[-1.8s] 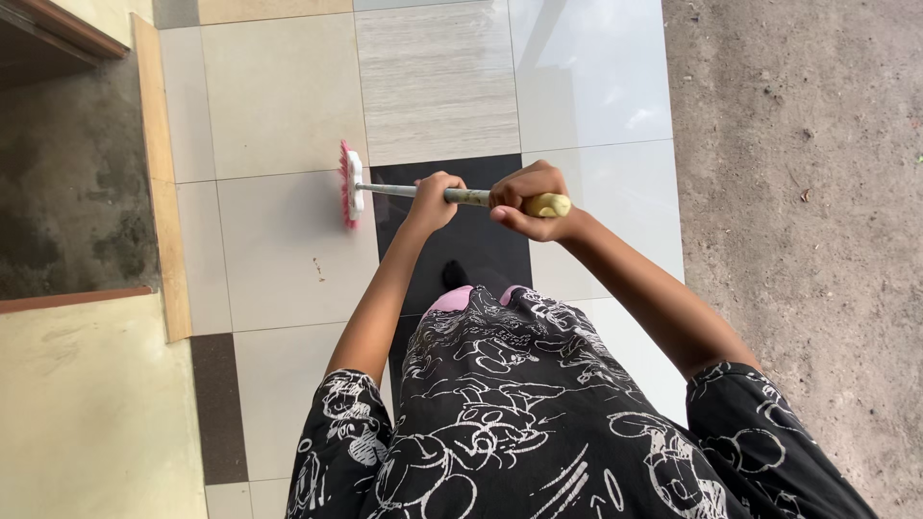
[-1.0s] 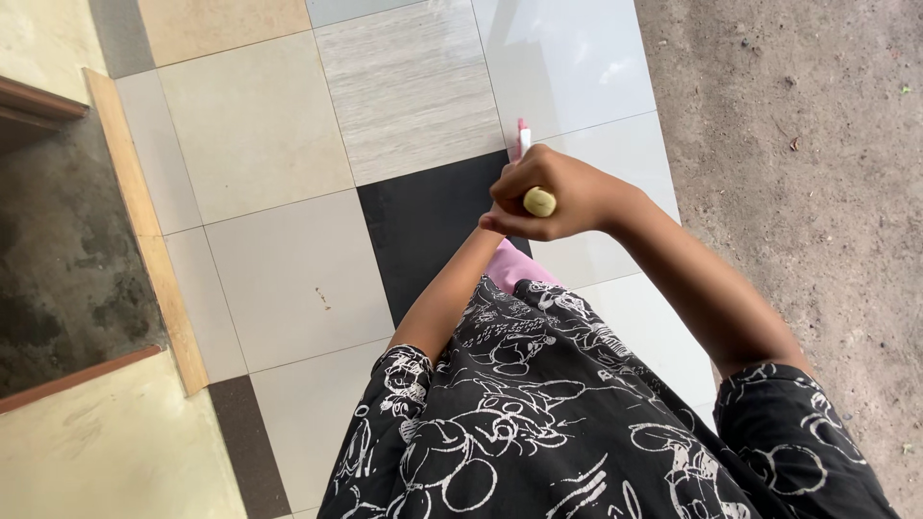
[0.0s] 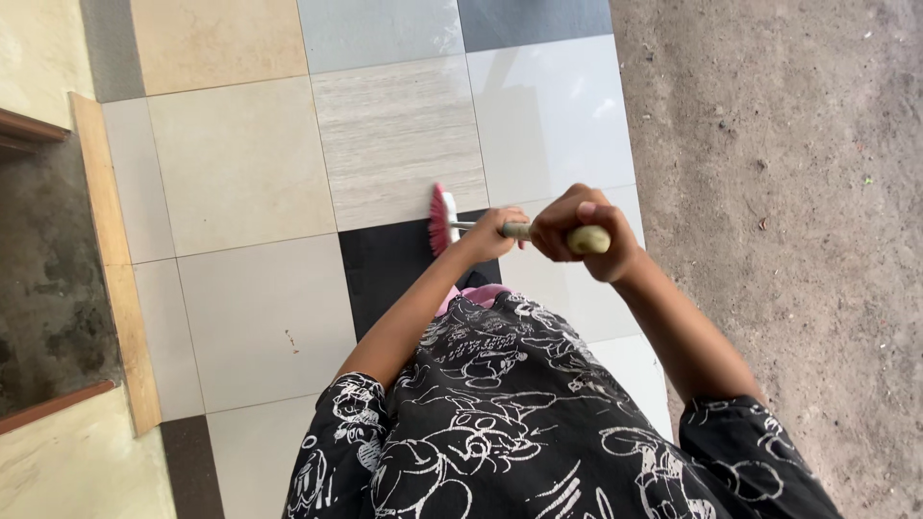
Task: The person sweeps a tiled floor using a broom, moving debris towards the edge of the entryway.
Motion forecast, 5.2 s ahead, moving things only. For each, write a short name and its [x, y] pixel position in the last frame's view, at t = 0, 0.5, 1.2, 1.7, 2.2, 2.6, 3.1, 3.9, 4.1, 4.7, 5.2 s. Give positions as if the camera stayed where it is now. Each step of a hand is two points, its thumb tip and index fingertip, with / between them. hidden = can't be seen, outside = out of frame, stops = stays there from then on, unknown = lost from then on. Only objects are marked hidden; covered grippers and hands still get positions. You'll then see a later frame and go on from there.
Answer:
broom with pink bristles and patterned handle: [467, 225] [533, 155] [297, 116] [405, 28] outside [350, 4] outside outside outside outside outside
left hand: [507, 237]/[523, 240] [538, 205]/[534, 209] [368, 137]/[374, 139] [471, 95]/[476, 95] [453, 26]/[466, 29] [410, 66]/[421, 62] outside outside outside outside outside
right hand: [583, 205]/[582, 254] [524, 238]/[503, 245] [418, 0]/[419, 69] outside/[465, 11] outside outside outside outside outside outside outside

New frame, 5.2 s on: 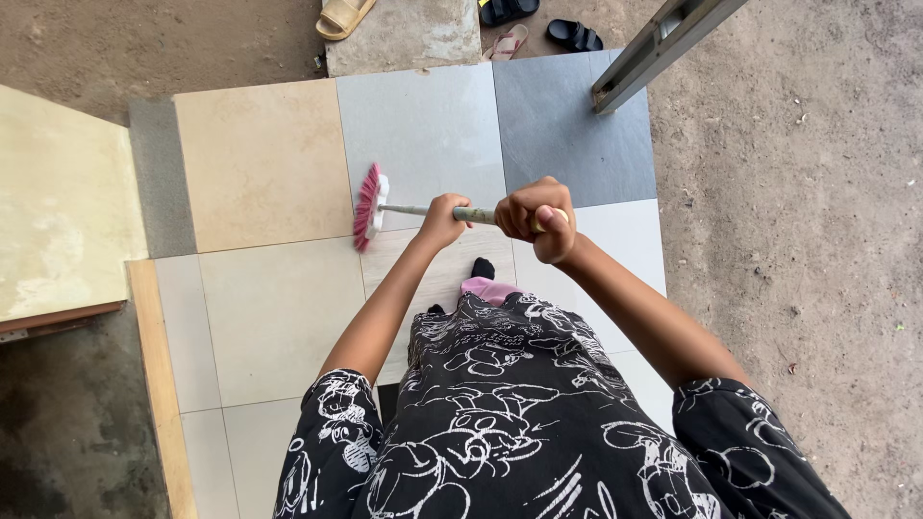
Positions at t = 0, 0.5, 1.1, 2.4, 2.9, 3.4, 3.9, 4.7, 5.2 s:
broom with pink bristles and patterned handle: [415, 211] [528, 179] [496, 119] outside outside outside outside outside outside
left hand: [457, 217]/[468, 219] [562, 212]/[567, 212] [549, 149]/[543, 147] [470, 0]/outside [460, 16]/[462, 14] outside outside outside [626, 68]/[635, 73]
right hand: [541, 207]/[539, 232] [562, 207]/[586, 218] [586, 111]/[595, 131] outside outside outside outside outside outside

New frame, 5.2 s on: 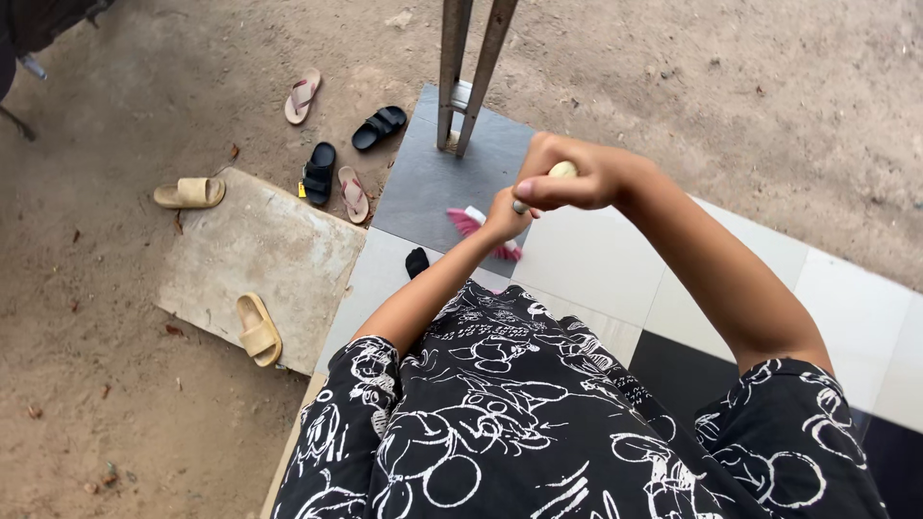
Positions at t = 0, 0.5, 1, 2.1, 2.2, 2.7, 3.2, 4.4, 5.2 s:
broom with pink bristles and patterned handle: [479, 221] [554, 118] [583, 170] [680, 170] [667, 204] [603, 275] [664, 168] [674, 295] [769, 358]
left hand: [526, 208]/[536, 203] [544, 176]/[555, 146] [594, 196]/[597, 175] [667, 264]/[652, 255] [644, 303]/[636, 293] [598, 342]/[597, 349] [606, 253]/[602, 247] [597, 352]/[592, 340] [679, 415]/[670, 414]
right hand: [526, 190]/[563, 202] [519, 186]/[548, 193] [654, 107]/[687, 151] [809, 268]/[764, 305] [858, 321]/[790, 346] [728, 272]/[690, 295] [750, 248]/[691, 260] [708, 425]/[661, 407] [841, 512]/[792, 487]

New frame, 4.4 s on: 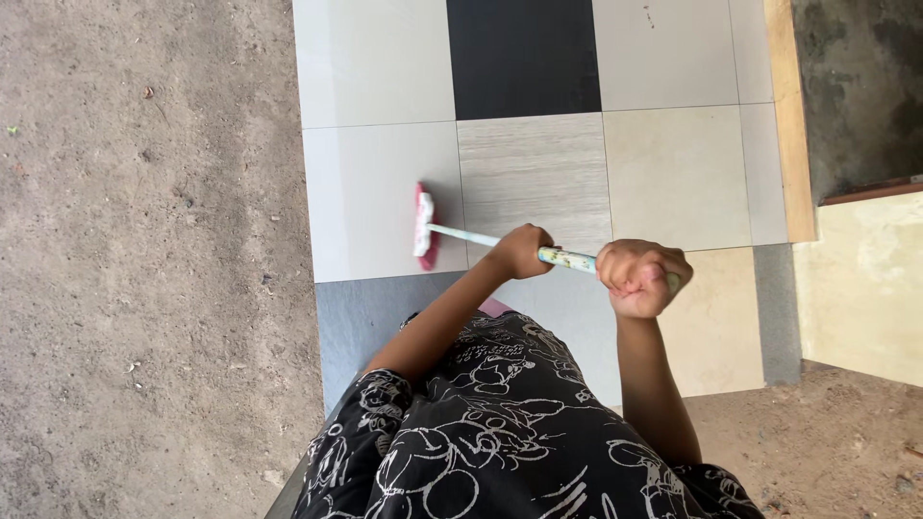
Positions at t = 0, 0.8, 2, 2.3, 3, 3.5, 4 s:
broom with pink bristles and patterned handle: [482, 239] [518, 148] [457, 16] outside outside outside outside
left hand: [552, 257]/[541, 262] [593, 182]/[592, 183] [541, 87]/[527, 89] [569, 51]/[549, 65] [458, 53]/[452, 58] outside outside
right hand: [651, 260]/[639, 286] [713, 150]/[693, 183] outside outside outside outside outside

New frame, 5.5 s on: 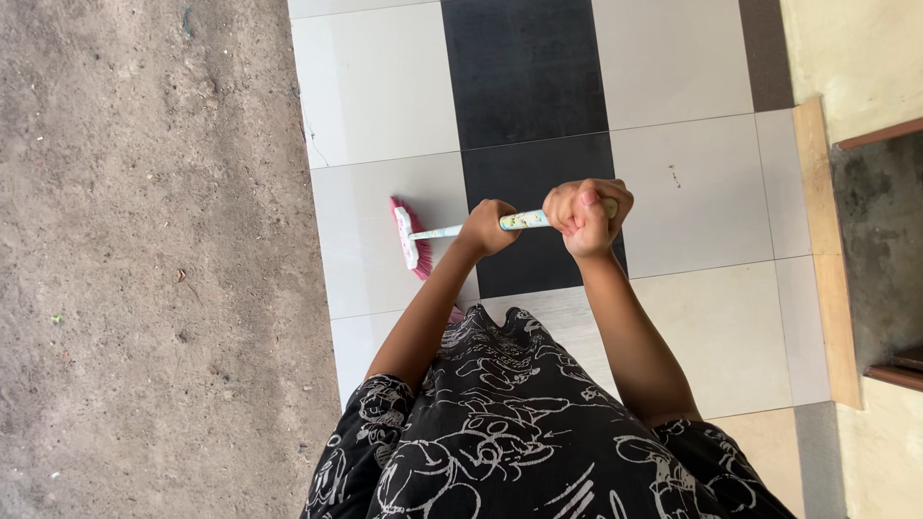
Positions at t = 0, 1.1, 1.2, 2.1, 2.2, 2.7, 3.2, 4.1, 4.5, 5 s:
broom with pink bristles and patterned handle: [447, 232] [580, 27] [580, 19] outside outside outside [346, 5] outside outside outside
left hand: [523, 219]/[507, 233] [637, 86]/[639, 80] [634, 71]/[631, 69] [581, 7]/[570, 17] outside/[584, 5] outside/[514, 14] [421, 42]/[423, 44] outside outside outside
right hand: [585, 187]/[590, 223] outside/[662, 5] outside outside outside outside outside outside outside outside

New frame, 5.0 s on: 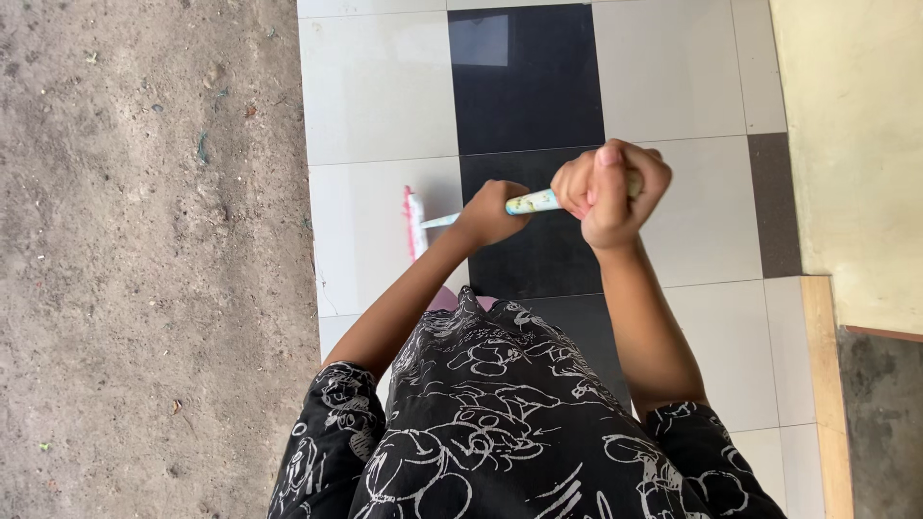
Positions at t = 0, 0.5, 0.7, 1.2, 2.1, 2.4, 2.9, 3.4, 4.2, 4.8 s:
broom with pink bristles and patterned handle: [446, 221] [469, 163] [421, 168] [363, 149] [335, 129] [312, 106] outside [363, 12] outside outside
left hand: [528, 211]/[523, 211] [540, 186]/[534, 183] [494, 185]/[484, 191] [442, 167]/[440, 166] [423, 149]/[416, 154] [403, 131]/[396, 137] [499, 28]/[483, 57] [444, 49]/[434, 64] outside outside/[372, 12]
right hand: [608, 145]/[608, 197] [545, 129]/[547, 167] [532, 131]/[531, 175] [502, 82]/[499, 125] [440, 59]/[442, 107] [444, 26]/[441, 75] outside outside outside outside

